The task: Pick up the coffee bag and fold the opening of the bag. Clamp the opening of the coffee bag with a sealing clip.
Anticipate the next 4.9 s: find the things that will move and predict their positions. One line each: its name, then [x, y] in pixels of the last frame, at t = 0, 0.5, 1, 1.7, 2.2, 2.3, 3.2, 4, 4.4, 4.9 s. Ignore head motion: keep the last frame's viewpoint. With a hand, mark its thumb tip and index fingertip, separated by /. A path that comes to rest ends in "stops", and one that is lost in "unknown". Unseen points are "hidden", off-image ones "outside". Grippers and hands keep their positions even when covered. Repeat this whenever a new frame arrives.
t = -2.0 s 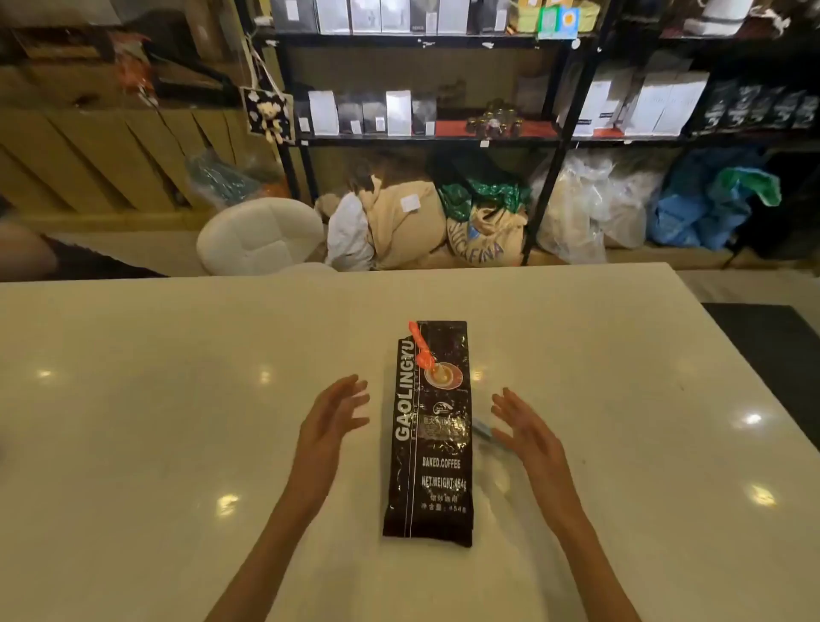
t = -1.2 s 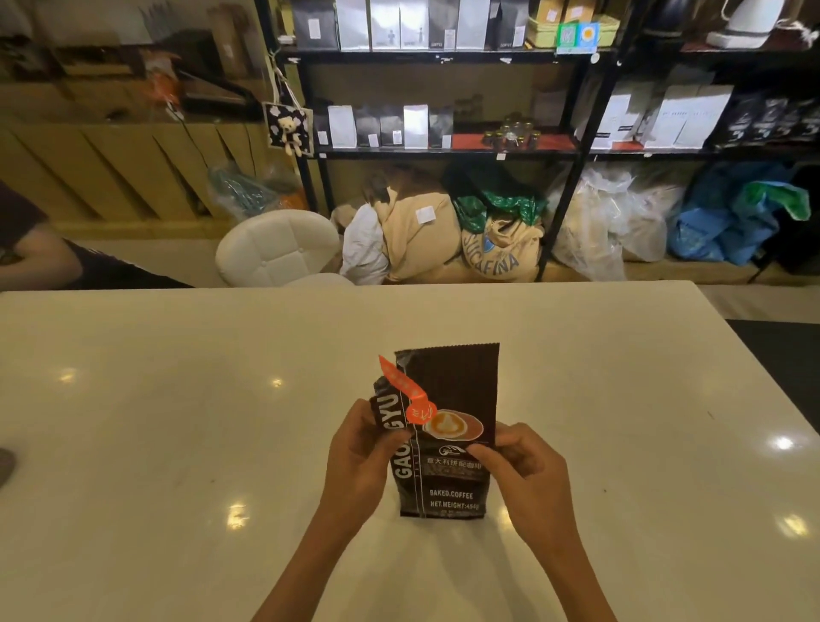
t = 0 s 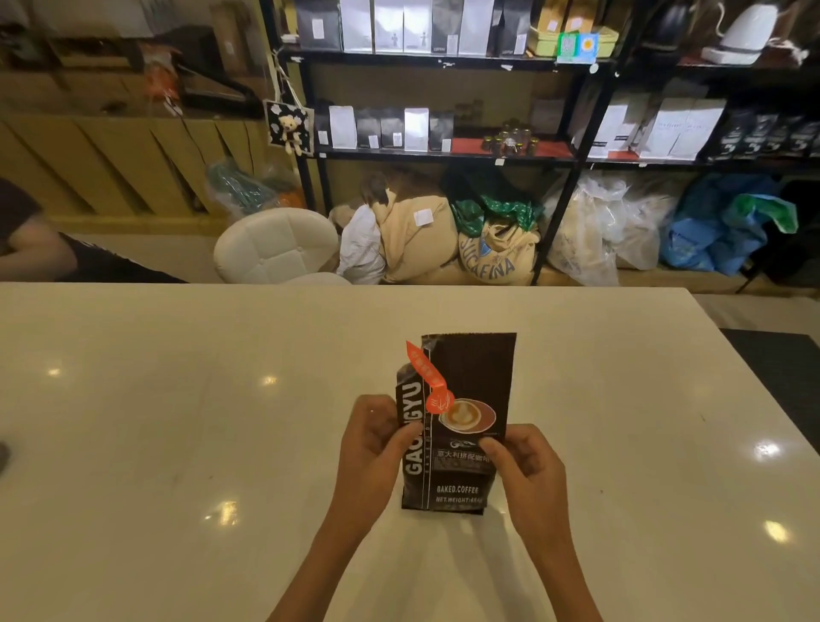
dark brown coffee bag: [454, 436] [447, 449] [416, 492] [345, 501] [370, 483] [369, 486] [366, 481] [363, 481] [366, 481] [356, 483]
light blue sealing clip: [487, 445] [487, 445] [487, 445] [487, 445] [487, 445] [487, 444] [404, 440] [409, 438] [440, 403] [410, 428]
left hand: [410, 423]/[405, 412] [419, 434]/[439, 399] [381, 428]/[384, 434] [323, 422]/[324, 430] [354, 422]/[356, 417] [352, 422]/[361, 423] [364, 412]/[369, 422] [357, 404]/[372, 417] [374, 415]/[388, 404] [349, 410]/[365, 420]
right hand: [485, 440]/[489, 437] [482, 443]/[484, 407] [446, 425]/[441, 433] [384, 437]/[371, 456] [473, 439]/[478, 418] [480, 459]/[486, 438] [387, 447]/[386, 442] [398, 440]/[383, 428] [433, 395]/[436, 384] [393, 438]/[372, 404]

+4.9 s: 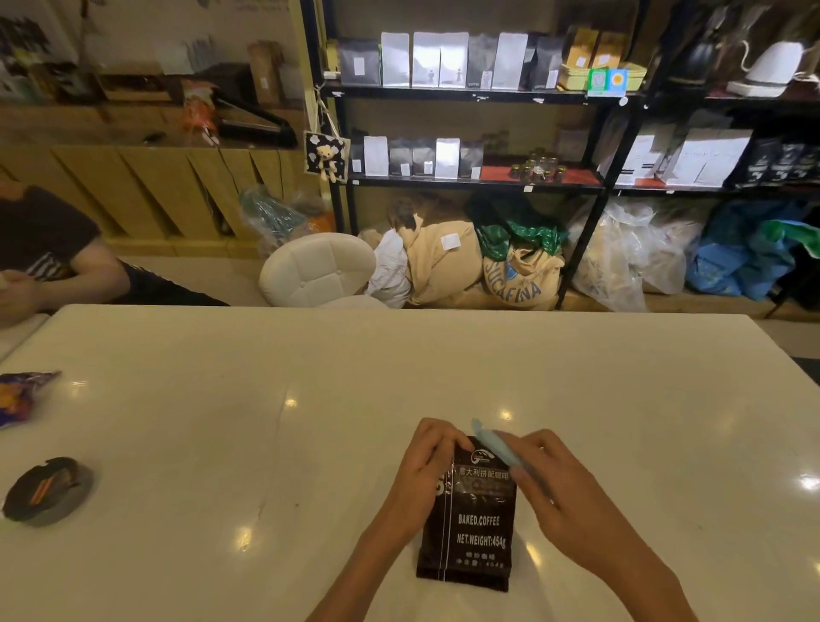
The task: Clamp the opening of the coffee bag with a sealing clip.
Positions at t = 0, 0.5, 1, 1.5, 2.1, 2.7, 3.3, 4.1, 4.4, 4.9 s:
dark brown coffee bag: [469, 516] [472, 515] [462, 503] [492, 501] [528, 502] [520, 488] [515, 486] [514, 484] stops
light blue sealing clip: [510, 458] [504, 463] [510, 478] [525, 442] [527, 432] [521, 429] [514, 423] [506, 424] [502, 422] [499, 424]
left hand: [451, 438]/[469, 450] [450, 436]/[471, 443] [445, 433]/[463, 429] [476, 452]/[448, 413] [498, 453]/[496, 437] [494, 437]/[487, 422] [487, 423]/[472, 404] [480, 421]/[478, 422] [477, 420]/[476, 422] [474, 421]/[471, 423]
right hand: [509, 469]/[487, 433] [509, 467]/[515, 457] [551, 502]/[538, 489] [557, 459]/[551, 445] [555, 444]/[556, 427] [550, 432]/[549, 415] [539, 430]/[537, 417] [533, 426]/[531, 412] [530, 424]/[527, 408] [527, 424]/[526, 409]

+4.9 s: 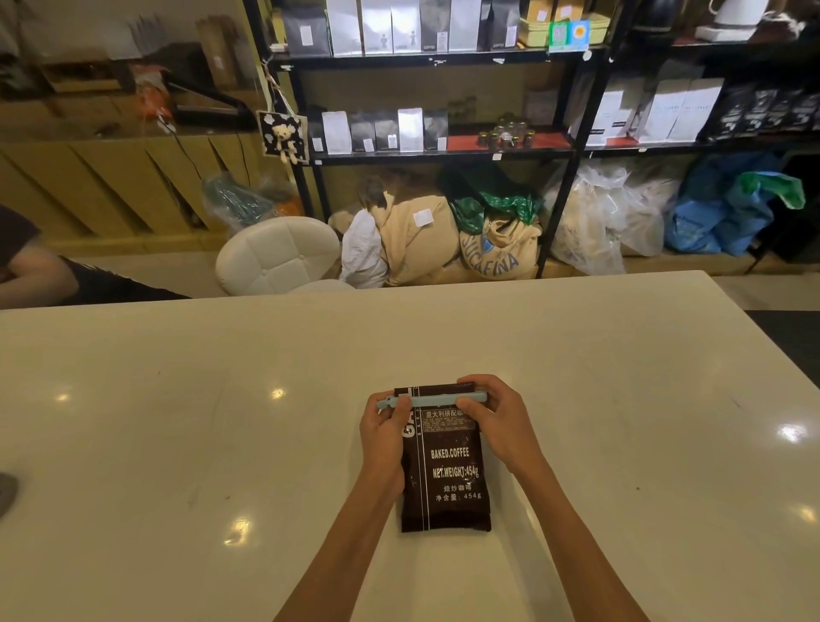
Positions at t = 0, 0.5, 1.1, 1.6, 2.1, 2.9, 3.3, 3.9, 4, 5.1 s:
dark brown coffee bag: [443, 458] [446, 455] [444, 452] [446, 452] [443, 452] [439, 452] [440, 453] [433, 444] [428, 443] [409, 412]
light blue sealing clip: [433, 400] [435, 398] [432, 395] [439, 394] [440, 393] [436, 395] [435, 395] [426, 387] [421, 387] [397, 354]
left hand: [407, 399]/[405, 402] [411, 399]/[405, 400] [409, 398]/[404, 397] [411, 393]/[411, 394] [411, 396]/[412, 394] [403, 395]/[409, 392] [402, 396]/[407, 389] [407, 391]/[391, 376] [406, 393]/[386, 373] [371, 380]/[392, 383]
right hand: [461, 399]/[461, 383] [463, 396]/[462, 379] [460, 393]/[459, 377] [449, 387]/[455, 369] [444, 387]/[462, 382] [434, 398]/[463, 376] [433, 398]/[461, 377] [443, 374]/[450, 370] [437, 376]/[452, 363] [439, 386]/[435, 389]

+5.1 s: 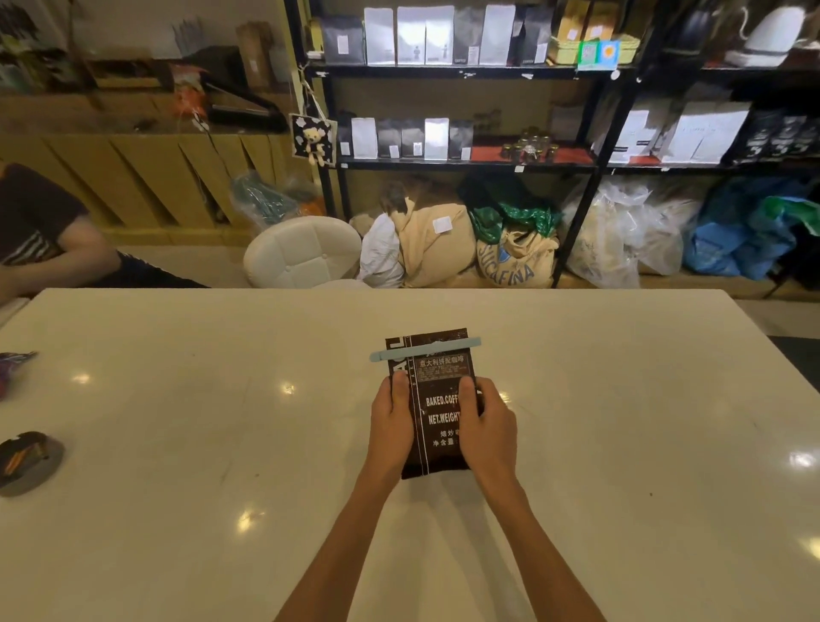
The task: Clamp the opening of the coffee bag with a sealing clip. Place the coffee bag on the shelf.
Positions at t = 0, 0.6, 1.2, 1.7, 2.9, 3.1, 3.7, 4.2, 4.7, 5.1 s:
dark brown coffee bag: [434, 404] [753, 585] outside outside outside outside [789, 157] [658, 137] [562, 104] [512, 113]
light blue sealing clip: [425, 349] [790, 514] outside outside outside outside [774, 130] [644, 116] [551, 88] [505, 103]
left hand: [400, 372]/[419, 376] [736, 556]/[722, 525] outside outside outside outside [793, 151]/[771, 156] [653, 138]/[643, 139] [552, 115]/[546, 107] [502, 122]/[499, 114]
right hand: [465, 381]/[459, 385] outside/[808, 582] outside outside outside outside [804, 162]/[791, 153] [672, 136]/[663, 130] [573, 85]/[565, 74] [513, 98]/[506, 95]

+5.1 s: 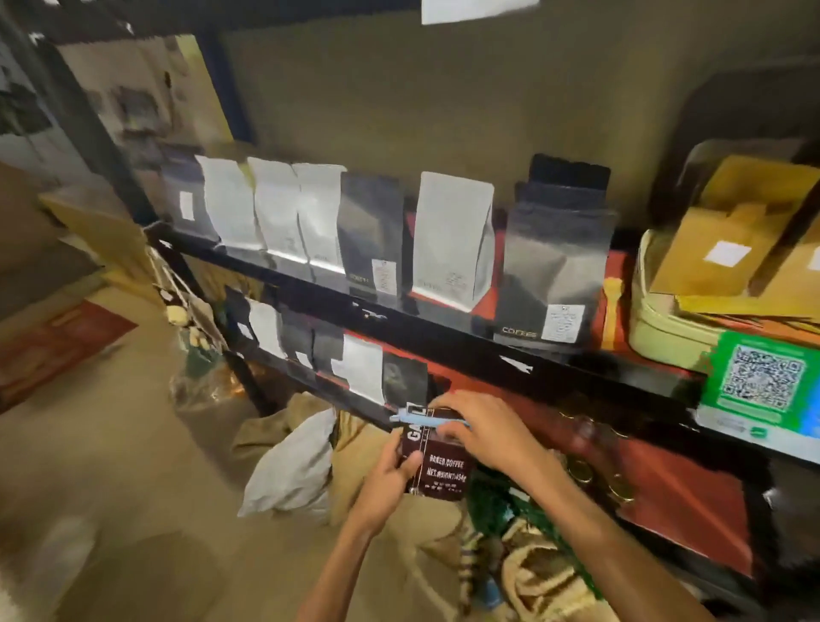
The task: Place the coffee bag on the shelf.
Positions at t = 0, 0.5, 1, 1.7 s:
dark brown coffee bag: [434, 458] [443, 392] [438, 396] [444, 399]
light blue sealing clip: [428, 419] [445, 373] [441, 382] [448, 386]
left hand: [410, 464]/[416, 433] [405, 369]/[418, 356] [406, 370]/[417, 373] [411, 376]/[407, 379]
right hand: [436, 431]/[430, 406] [449, 379]/[456, 367] [450, 387]/[452, 378] [453, 390]/[461, 396]

